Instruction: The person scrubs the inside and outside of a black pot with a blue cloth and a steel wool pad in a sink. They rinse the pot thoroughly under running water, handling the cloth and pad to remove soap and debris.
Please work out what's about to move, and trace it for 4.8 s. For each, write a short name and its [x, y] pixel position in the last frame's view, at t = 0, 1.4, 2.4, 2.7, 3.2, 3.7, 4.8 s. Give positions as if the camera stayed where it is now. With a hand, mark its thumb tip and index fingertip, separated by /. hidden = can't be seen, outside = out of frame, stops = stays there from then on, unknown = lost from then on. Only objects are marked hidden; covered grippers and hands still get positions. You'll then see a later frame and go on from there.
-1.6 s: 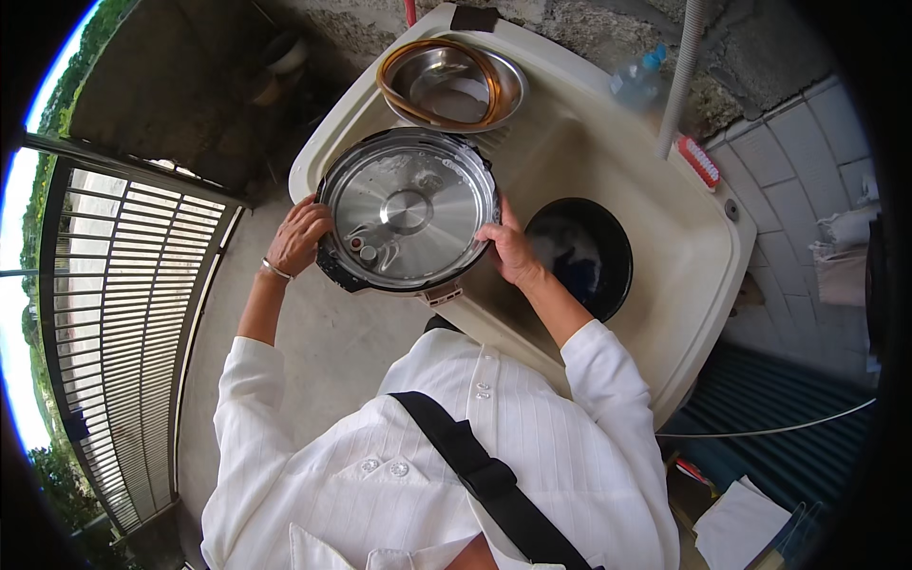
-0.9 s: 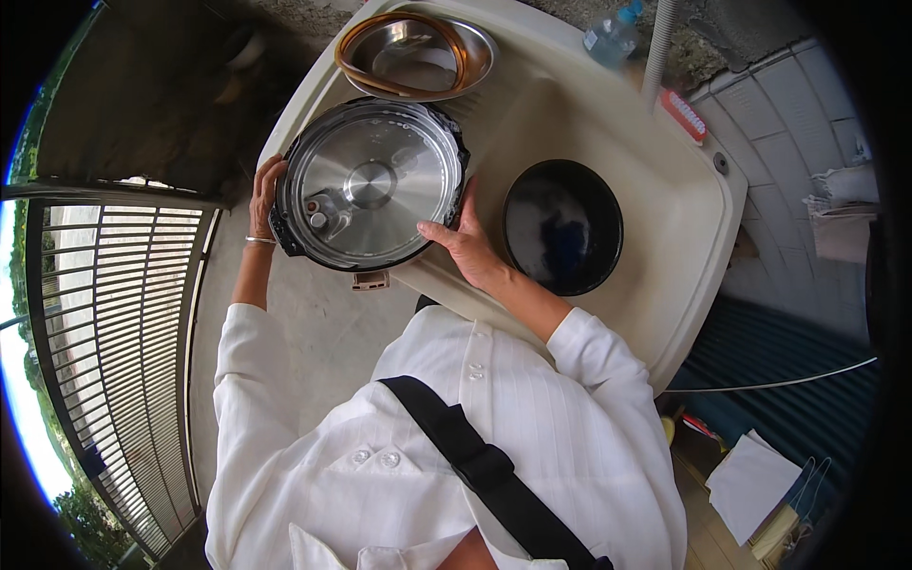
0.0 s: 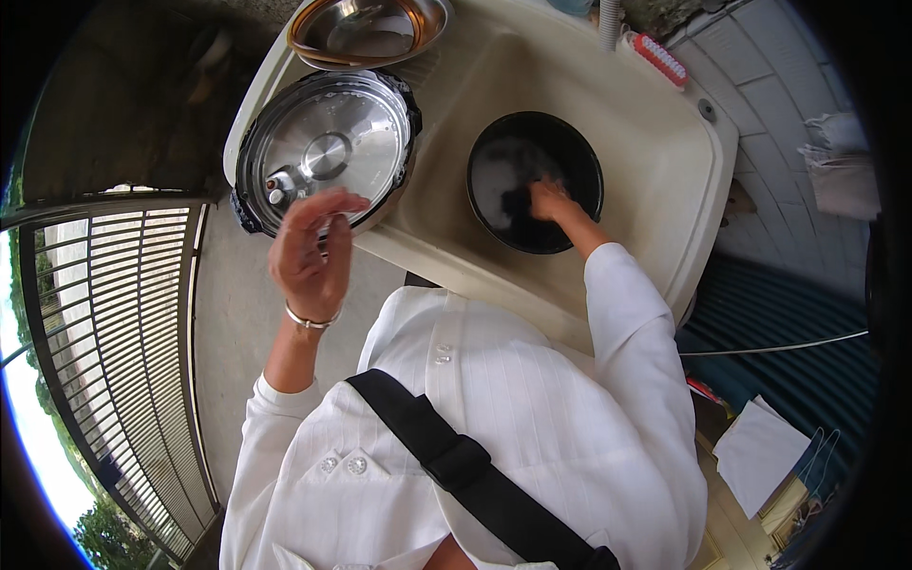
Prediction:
black pot with tan exterior: [534, 182] [576, 192] [576, 177] [585, 175] [578, 180] [574, 170] [575, 178]
blue cloth: [522, 204] [574, 194] [524, 210] [540, 224] [562, 202] [537, 227] hidden
left hand: [342, 225]/[335, 191] [535, 153]/[554, 130] [531, 133]/[552, 111] [529, 152]/[553, 115] [537, 155]/[569, 124] [524, 135]/[550, 104] [526, 139]/[551, 111]
right hand: [533, 211]/[526, 195] [553, 212]/[552, 192] [508, 224]/[509, 205] [528, 231]/[526, 216] [551, 205]/[555, 186] [524, 227]/[527, 216] [493, 188]/[487, 184]

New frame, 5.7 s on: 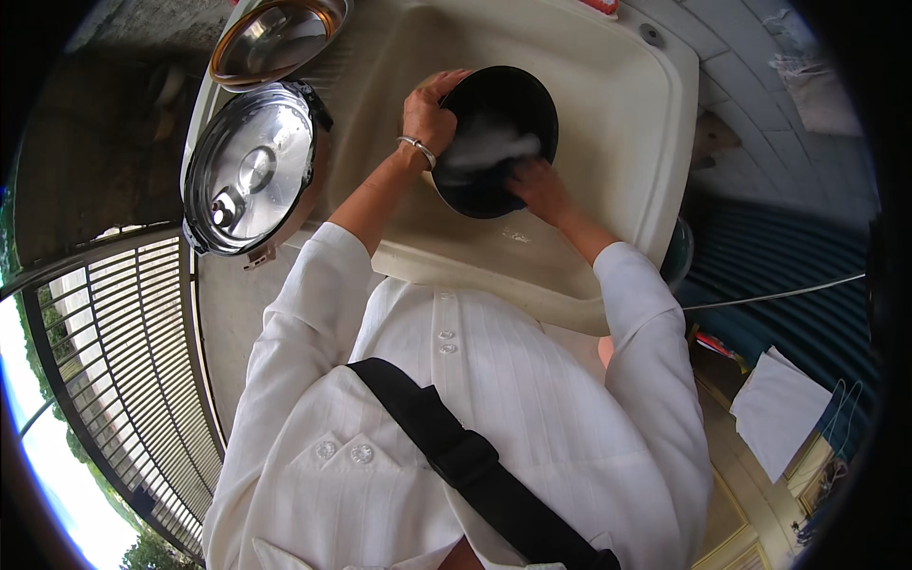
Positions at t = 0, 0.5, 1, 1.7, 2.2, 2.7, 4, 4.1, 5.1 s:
black pot with tan exterior: [493, 141] [488, 136] [488, 139] [497, 142] [492, 142] [485, 141] [482, 140] [483, 140] [466, 142]
blue cloth: [510, 177] [476, 194] [459, 198] hidden hidden hidden [541, 171] [541, 180] [468, 185]
left hand: [446, 112]/[471, 75] [437, 96]/[459, 64] [430, 127]/[447, 83] [439, 127]/[462, 86] [435, 125]/[447, 88] [423, 140]/[439, 94] [419, 133]/[429, 88] [418, 134]/[429, 88] [407, 144]/[403, 109]
right hand: [519, 192]/[503, 179] [481, 202]/[469, 189] [458, 200]/[455, 195] [441, 130]/[434, 111] [434, 169]/[431, 158] [474, 152]/[477, 130] [537, 158]/[544, 150] [538, 164]/[545, 156] [477, 190]/[468, 178]

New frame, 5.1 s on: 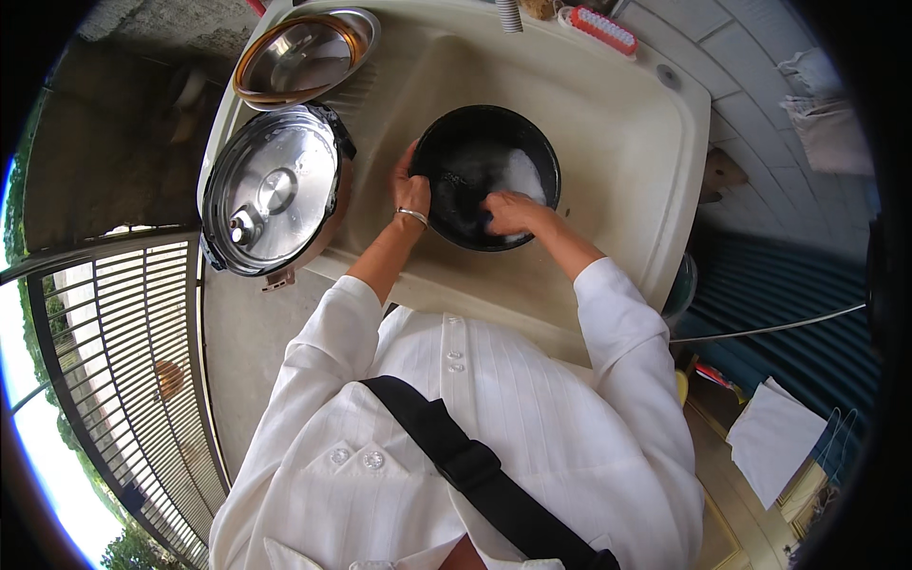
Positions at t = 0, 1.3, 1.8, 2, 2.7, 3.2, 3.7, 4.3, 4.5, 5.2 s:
black pot with tan exterior: [484, 177] [462, 196] [490, 204] [500, 197] [543, 168] [537, 155] [523, 154] [489, 131] [497, 145] [498, 180]
blue cloth: [483, 218] [505, 152] [520, 154] [524, 148] hidden hidden [570, 157] [536, 223] [579, 169] [492, 163]
left hand: [427, 175]/[425, 139] [497, 200]/[509, 185] [505, 193]/[502, 176] [503, 197]/[499, 182] [501, 184]/[504, 155] [491, 170]/[498, 139] [486, 167]/[489, 140] [499, 183]/[509, 160] [492, 209]/[517, 193] [446, 170]/[434, 125]
right hand: [492, 224]/[484, 211] [507, 171]/[500, 149] [516, 163]/[518, 145] [531, 149]/[527, 138] [544, 185]/[513, 177] [556, 160]/[530, 148] [587, 159]/[549, 142] [567, 188]/[536, 182] [589, 160]/[584, 151] [485, 178]/[484, 152]

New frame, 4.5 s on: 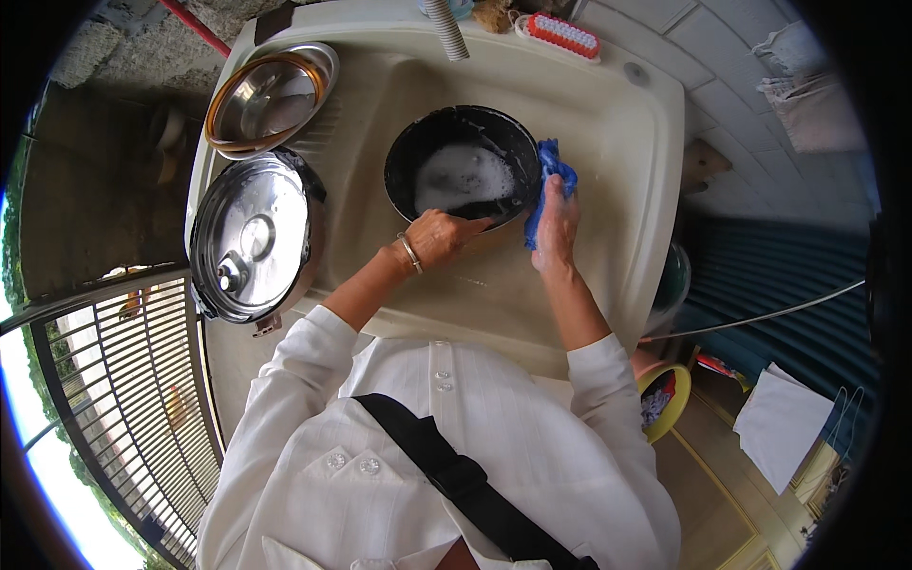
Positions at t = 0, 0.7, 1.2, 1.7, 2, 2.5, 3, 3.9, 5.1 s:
black pot with tan exterior: [463, 171] [467, 205] stops
blue cloth: [549, 185] [467, 182] hidden hidden hidden hidden hidden hidden [450, 175]
left hand: [465, 236]/[488, 217] [418, 199]/[400, 156] [410, 202]/[405, 174] [420, 208]/[414, 182] [428, 205]/[419, 184] [426, 207]/[419, 183] [421, 204]/[414, 176] [465, 206]/[446, 163] [436, 190]/[438, 173]
right hand: [557, 176]/[553, 165] [462, 198]/[458, 172] [485, 191]/[482, 187] [463, 227]/[451, 219] [498, 207]/[484, 193] [462, 191]/[461, 185] [443, 221]/[443, 221] [470, 208]/[469, 199] [443, 178]/[455, 166]

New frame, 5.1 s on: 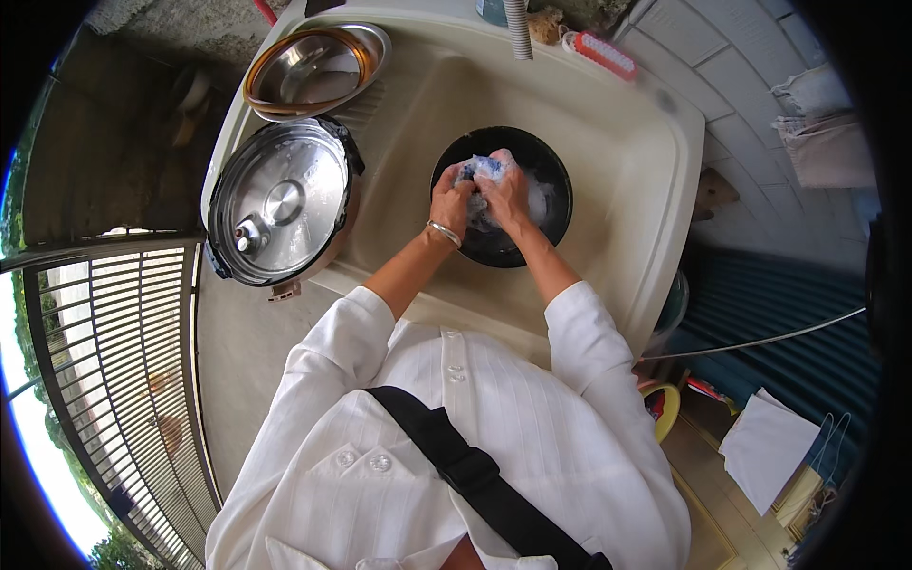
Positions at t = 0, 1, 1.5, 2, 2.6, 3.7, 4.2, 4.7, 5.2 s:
blue cloth: [484, 170] hidden hidden [462, 181] hidden [514, 207] [478, 221] [490, 230] [475, 226]
left hand: [470, 182]/[474, 166] [445, 195]/[444, 153] [444, 196]/[442, 156] [444, 177]/[441, 151] [444, 194]/[442, 157] [482, 179]/[468, 161] [478, 228]/[493, 204] [490, 236]/[502, 220] [475, 231]/[486, 212]
right hand: [478, 171]/[489, 162] [491, 241]/[479, 227] [463, 192]/[466, 179] [460, 187]/[455, 189] [500, 210]/[485, 186] [539, 163]/[532, 174] [520, 81]/[518, 83] unknown

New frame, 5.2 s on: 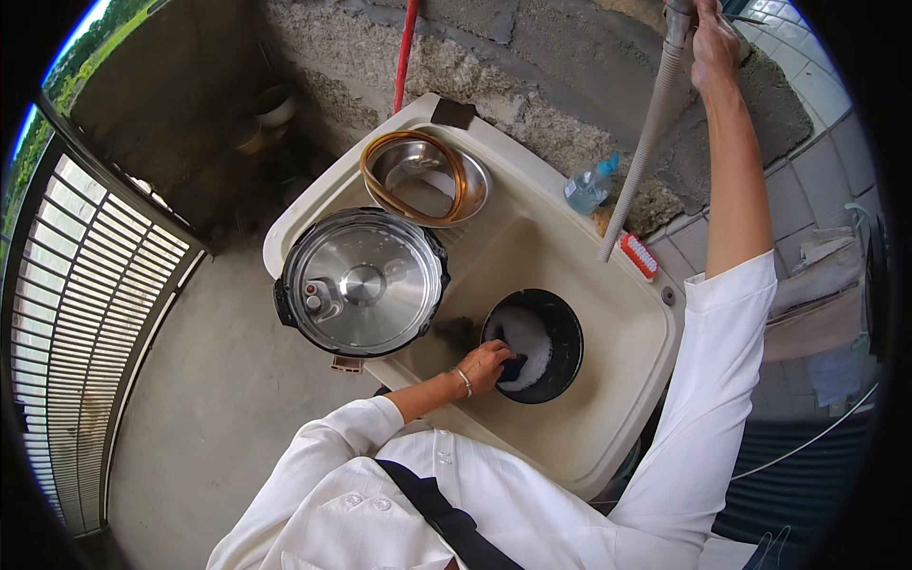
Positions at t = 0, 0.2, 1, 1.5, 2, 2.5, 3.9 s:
black pot with tan exterior: [532, 346] [532, 346] [532, 346] [532, 346] [532, 346] [533, 347] [565, 335]
blue cloth: [510, 365] [515, 363] [517, 365] [524, 348] [531, 331] [549, 331] [611, 281]
left hand: [502, 367]/[517, 355] [506, 357]/[515, 337] [558, 254]/[577, 265] [509, 294]/[506, 276] [512, 328]/[518, 309] [542, 313]/[527, 306] [561, 235]/[557, 232]
right hand: [712, 1]/outside [723, 88]/[703, 79] [575, 243]/[565, 264] [497, 379]/[490, 355] [518, 336]/[522, 331] [535, 358]/[546, 339] [615, 349]/[605, 341]

